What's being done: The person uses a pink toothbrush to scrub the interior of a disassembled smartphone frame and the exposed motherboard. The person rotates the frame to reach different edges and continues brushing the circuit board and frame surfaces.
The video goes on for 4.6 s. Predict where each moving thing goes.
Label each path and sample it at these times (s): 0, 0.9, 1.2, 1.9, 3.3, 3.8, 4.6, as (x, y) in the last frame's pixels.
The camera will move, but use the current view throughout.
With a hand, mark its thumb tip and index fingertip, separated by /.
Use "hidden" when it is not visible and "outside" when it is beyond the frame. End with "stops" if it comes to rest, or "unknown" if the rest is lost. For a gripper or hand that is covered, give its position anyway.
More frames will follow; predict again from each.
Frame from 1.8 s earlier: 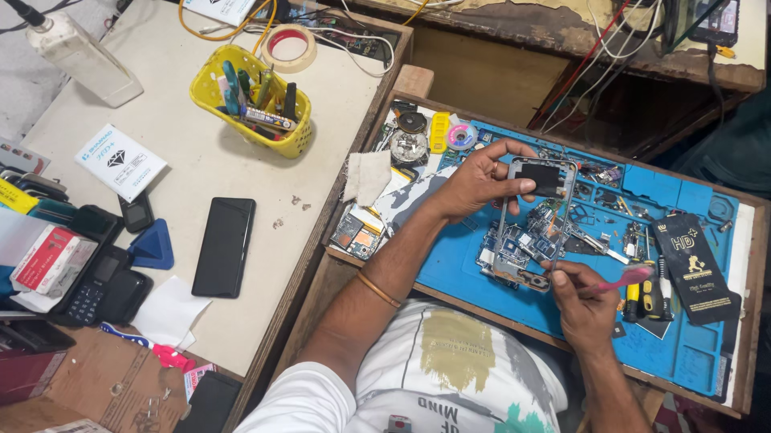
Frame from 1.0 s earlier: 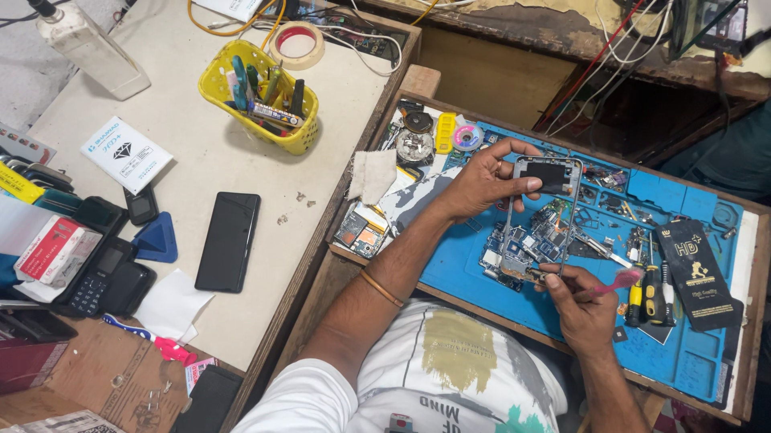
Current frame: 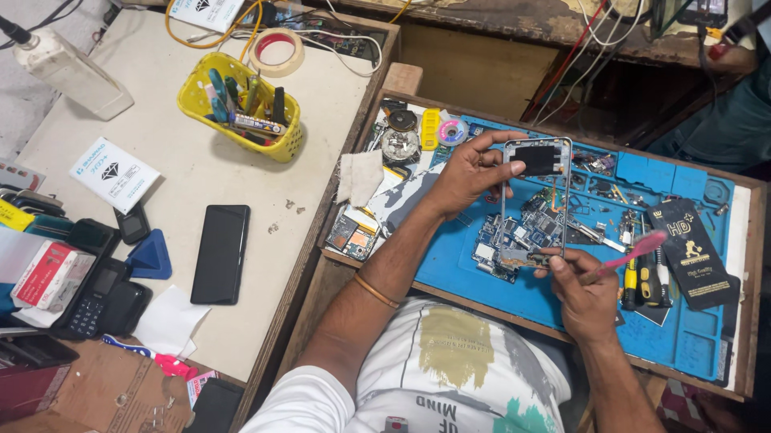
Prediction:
grey smartphone frame: (534, 204) (535, 264) (542, 264) (545, 240) (531, 215) stops
pink toothbrush: (623, 259) (641, 250) (651, 246) (669, 246) (620, 251) stops
left hand: (519, 168)/(524, 139) (548, 236)/(568, 213) (545, 254)/(570, 215) (544, 215)/(555, 176) (529, 182)/(529, 152) stops
right hand: (555, 260)/(545, 252) (566, 251)/(566, 244) (573, 249)/(573, 244) (606, 244)/(580, 240) (551, 258)/(546, 249) stops

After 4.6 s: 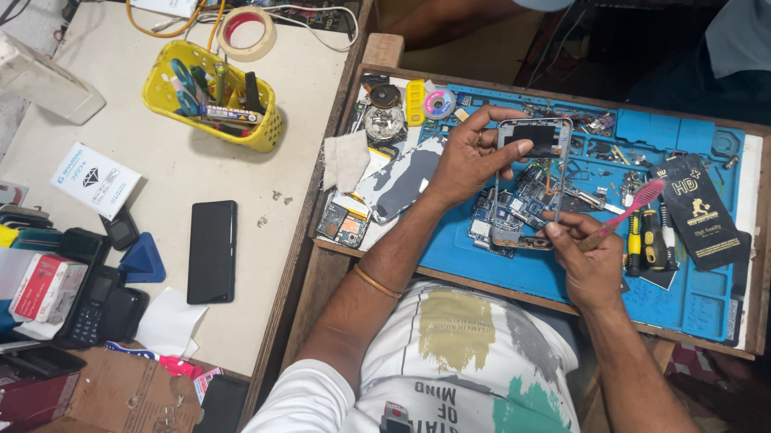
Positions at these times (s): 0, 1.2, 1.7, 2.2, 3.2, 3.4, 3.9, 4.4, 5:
grey smartphone frame: (530, 184) (528, 186) (529, 185) (531, 184) (518, 191) (521, 189) (529, 187) (525, 188) (528, 232)
pink toothbrush: (623, 215) (623, 217) (624, 217) (624, 218) (608, 224) (613, 223) (631, 218) stops
left hand: (524, 147)/(524, 117) (522, 146)/(520, 121) (516, 137)/(521, 120) (536, 177)/(531, 110) (528, 167)/(523, 116) (530, 166)/(527, 116) (528, 154)/(527, 111) (526, 160)/(521, 111) (538, 214)/(562, 159)

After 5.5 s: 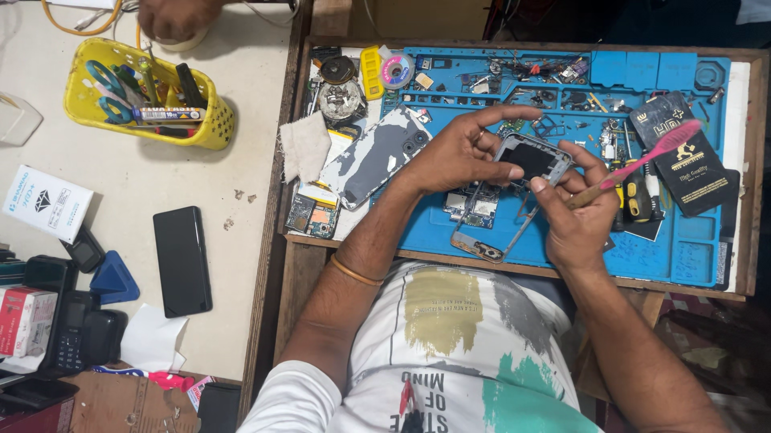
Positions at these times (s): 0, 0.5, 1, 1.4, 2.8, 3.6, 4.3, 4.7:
grey smartphone frame: (512, 197) (519, 201) (513, 203) (510, 213) (504, 147) stops
pink toothbrush: (634, 165) (640, 159) (624, 162) (625, 163) (597, 142) stops
left hand: (518, 180)/(539, 111) (512, 173)/(533, 114) (516, 167)/(523, 146) (519, 179)/(525, 160) (478, 95)/(479, 87) (476, 96)/(476, 87) (485, 97)/(483, 75) (495, 113)/(488, 71)
right hand: (537, 182)/(565, 144) (542, 182)/(570, 144) (537, 182)/(552, 154) (542, 179)/(547, 167) (538, 178)/(545, 154) (540, 179)/(531, 174) stops

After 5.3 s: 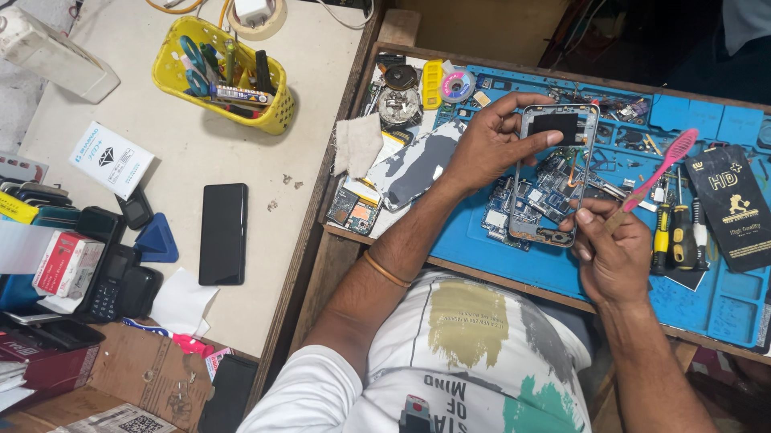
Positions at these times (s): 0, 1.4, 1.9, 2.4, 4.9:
grey smartphone frame: (553, 174) (555, 174) (551, 174) (550, 178) (566, 231)
pink toothbrush: (652, 182) (653, 181) (653, 183) (644, 185) (635, 264)
right hand: (584, 215)/(581, 207) (584, 215)/(580, 207) (583, 214)/(580, 204) (579, 217)/(576, 202) (568, 257)/(579, 249)

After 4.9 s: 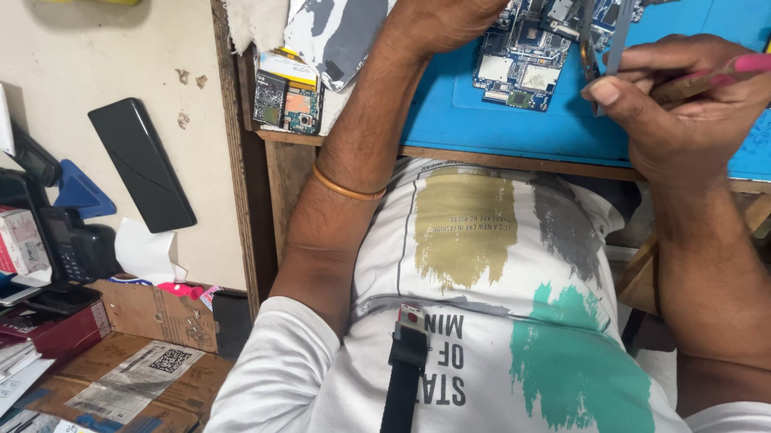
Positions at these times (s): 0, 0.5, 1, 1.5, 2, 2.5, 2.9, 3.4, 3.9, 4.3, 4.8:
grey smartphone frame: (605, 42) (607, 21) (683, 15) (570, 124) (614, 111) (616, 117) (605, 125) (586, 91) (576, 72) (575, 71) (576, 78)
pink toothbrush: (720, 76) (596, 106) (674, 84) (770, 57) (701, 69) (714, 45) (689, 51) (680, 32) (660, 19) (667, 22) (651, 24)
right hand: (605, 87)/(624, 68) (615, 63)/(638, 49) (744, 38)/(754, 22) (606, 83)/(602, 81) (582, 96)/(586, 89) (580, 92)/(582, 77) (573, 99)/(577, 90) (595, 66)/(603, 76) (607, 49)/(608, 45) (602, 58)/(602, 49) (593, 58)/(603, 58)

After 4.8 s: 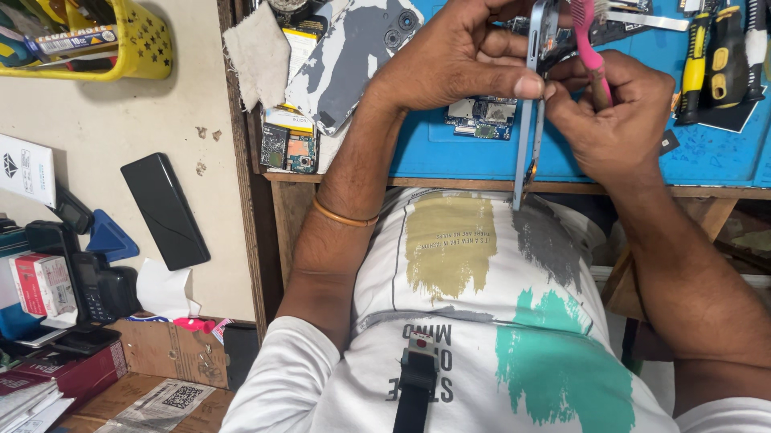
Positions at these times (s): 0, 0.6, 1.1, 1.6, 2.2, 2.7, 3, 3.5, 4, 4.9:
grey smartphone frame: (532, 102) (534, 102) (536, 108) (530, 97) (535, 96) (519, 79) (524, 70) (515, 78) (529, 64) (587, 13)
pink toothbrush: (590, 53) (590, 53) (585, 51) (597, 53) (582, 51) (670, 40) (651, 43) (661, 31) (700, 31) (606, 120)
left hand: (531, 86)/outside (534, 87)/outside (534, 103)/(556, 8) (525, 73)/(541, 0) (534, 81)/outside (487, 28)/(456, 34) (495, 33)/(494, 7) (474, 63)/outside (499, 41)/outside (509, 4)/(495, 10)
right hand: (545, 84)/(556, 83) (555, 78)/(559, 77) (558, 81)/(562, 89) (552, 81)/(554, 79) (546, 83)/(552, 81) (574, 67)/(568, 66) (560, 82)/(565, 71) (571, 97)/(561, 94) (589, 115)/(580, 109) (558, 95)/(577, 82)

